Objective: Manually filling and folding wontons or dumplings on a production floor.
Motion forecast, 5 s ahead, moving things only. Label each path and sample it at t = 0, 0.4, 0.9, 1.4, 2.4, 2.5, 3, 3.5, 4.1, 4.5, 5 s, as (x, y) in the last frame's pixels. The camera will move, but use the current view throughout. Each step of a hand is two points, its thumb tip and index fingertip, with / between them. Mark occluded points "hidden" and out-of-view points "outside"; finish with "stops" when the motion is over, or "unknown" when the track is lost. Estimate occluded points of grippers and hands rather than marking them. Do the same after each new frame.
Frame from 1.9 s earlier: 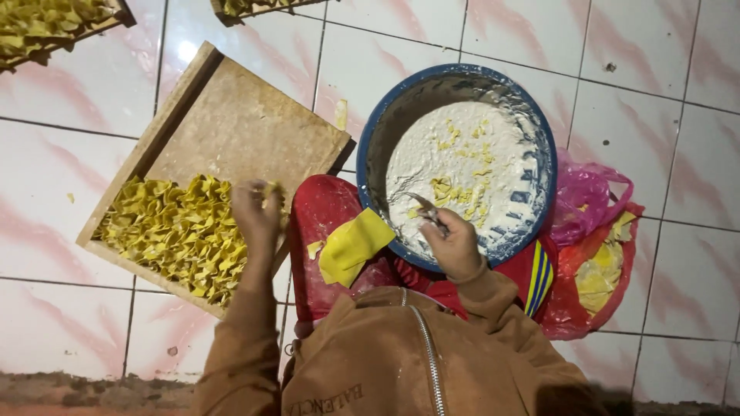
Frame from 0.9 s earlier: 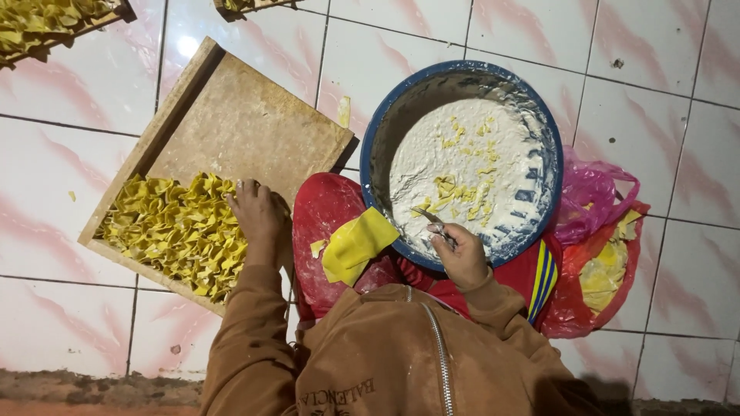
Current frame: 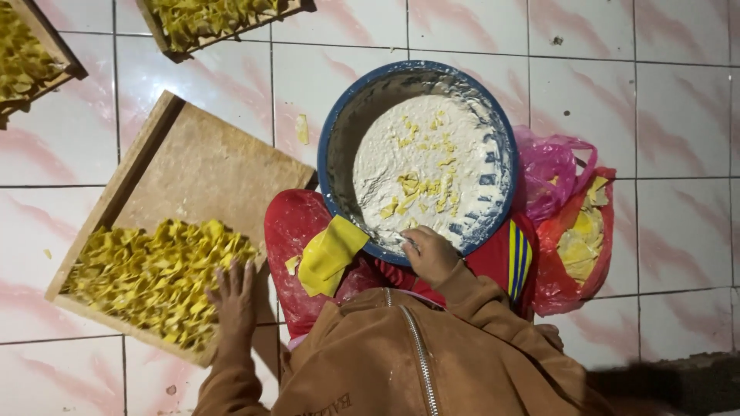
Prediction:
metal fork: (407, 239) (404, 242) (403, 238) (400, 239) (408, 234) (416, 217) (412, 236) (408, 243) (379, 225) (383, 230) (385, 227)
yellow wonton wrapper: (343, 238) (343, 238) (345, 241) (343, 244) (380, 243) (365, 236) (338, 217) (339, 218) (352, 216) (368, 227) (370, 241)
left hand: (243, 293)/(252, 261) (235, 304)/(225, 271) (336, 268)/(340, 256) (335, 282)/(341, 268) (388, 252)/(384, 242) (365, 235)/(362, 226) (332, 218)/(330, 210) (326, 210)/(329, 218) (330, 213)/(347, 207) (353, 206)/(371, 219) (360, 220)/(372, 228)
right hand: (405, 243)/(402, 235) (404, 247)/(399, 236) (412, 246)/(406, 235) (410, 246)/(404, 235) (399, 246)/(405, 245) (428, 234)/(419, 223) (433, 252)/(429, 252) (421, 246)/(416, 247) (407, 239)/(399, 231) (387, 227)/(386, 223) (383, 231)/(387, 228)

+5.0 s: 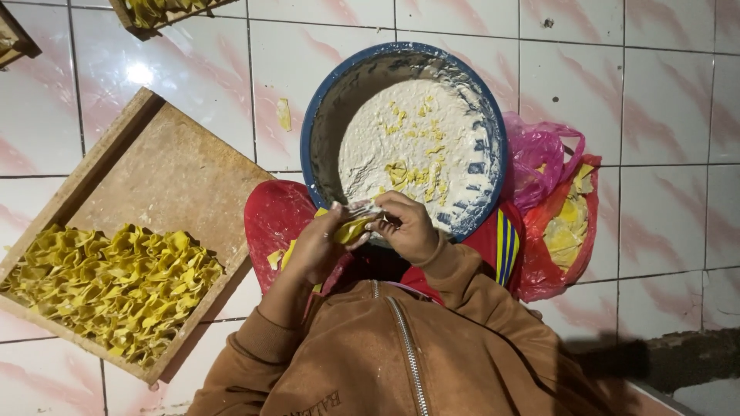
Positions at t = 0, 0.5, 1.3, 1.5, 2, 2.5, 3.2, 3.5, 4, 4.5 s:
metal fork: (368, 213) (371, 223) (388, 209) (377, 206) (366, 193) (379, 202) (401, 221) (385, 229) (355, 206) (353, 207)
yellow wonton wrapper: (353, 228) (354, 227) (359, 226) (362, 218) (281, 216) (222, 255) (228, 253) stops
yellow wonton wrapper: (320, 215) (320, 215) (320, 215) (320, 215) (320, 215) (320, 215) (336, 217) (329, 222) (334, 200) (338, 210)
left hand: (341, 206)/(354, 214) (351, 220)/(353, 210) (358, 227)/(356, 218) (357, 224)/(358, 214) (286, 223)/(280, 211) (228, 256)/(218, 258) (341, 232)/(334, 229) (305, 226)/(305, 223) (315, 196)/(324, 191) (330, 188)/(342, 208)
right hand: (366, 217)/(369, 214) (364, 224)/(367, 223) (381, 217)/(378, 219) (364, 224)/(370, 217) (366, 211)/(362, 203) (390, 211)/(381, 206) (403, 234)/(407, 227) (396, 235)/(389, 231) (376, 218)/(367, 208) (352, 204)/(353, 200)

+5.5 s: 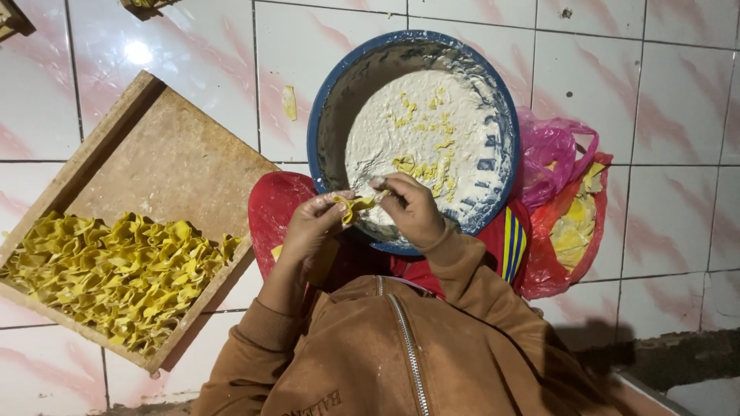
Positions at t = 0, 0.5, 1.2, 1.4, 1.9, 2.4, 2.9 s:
metal fork: (384, 191) (359, 188) (372, 185) (385, 195) (389, 209) (375, 213) (348, 209)
yellow wonton wrapper: (354, 207) (361, 202) (212, 231) (210, 228) (230, 240) stops
yellow wonton wrapper: (299, 257) (299, 257) (299, 257) (299, 257) (309, 240) (311, 245) (335, 204)
left hand: (346, 206)/(344, 194) (354, 213)/(355, 200) (220, 230)/(211, 232) (223, 223)/(211, 223) (326, 260)/(322, 251) (289, 243)/(289, 247) (303, 192)/(321, 190)
right hand: (378, 192)/(372, 186) (355, 205)/(361, 198) (385, 197)/(377, 189) (399, 205)/(395, 197) (404, 214)/(404, 220) (384, 217)/(378, 211) (372, 214)/(358, 206)

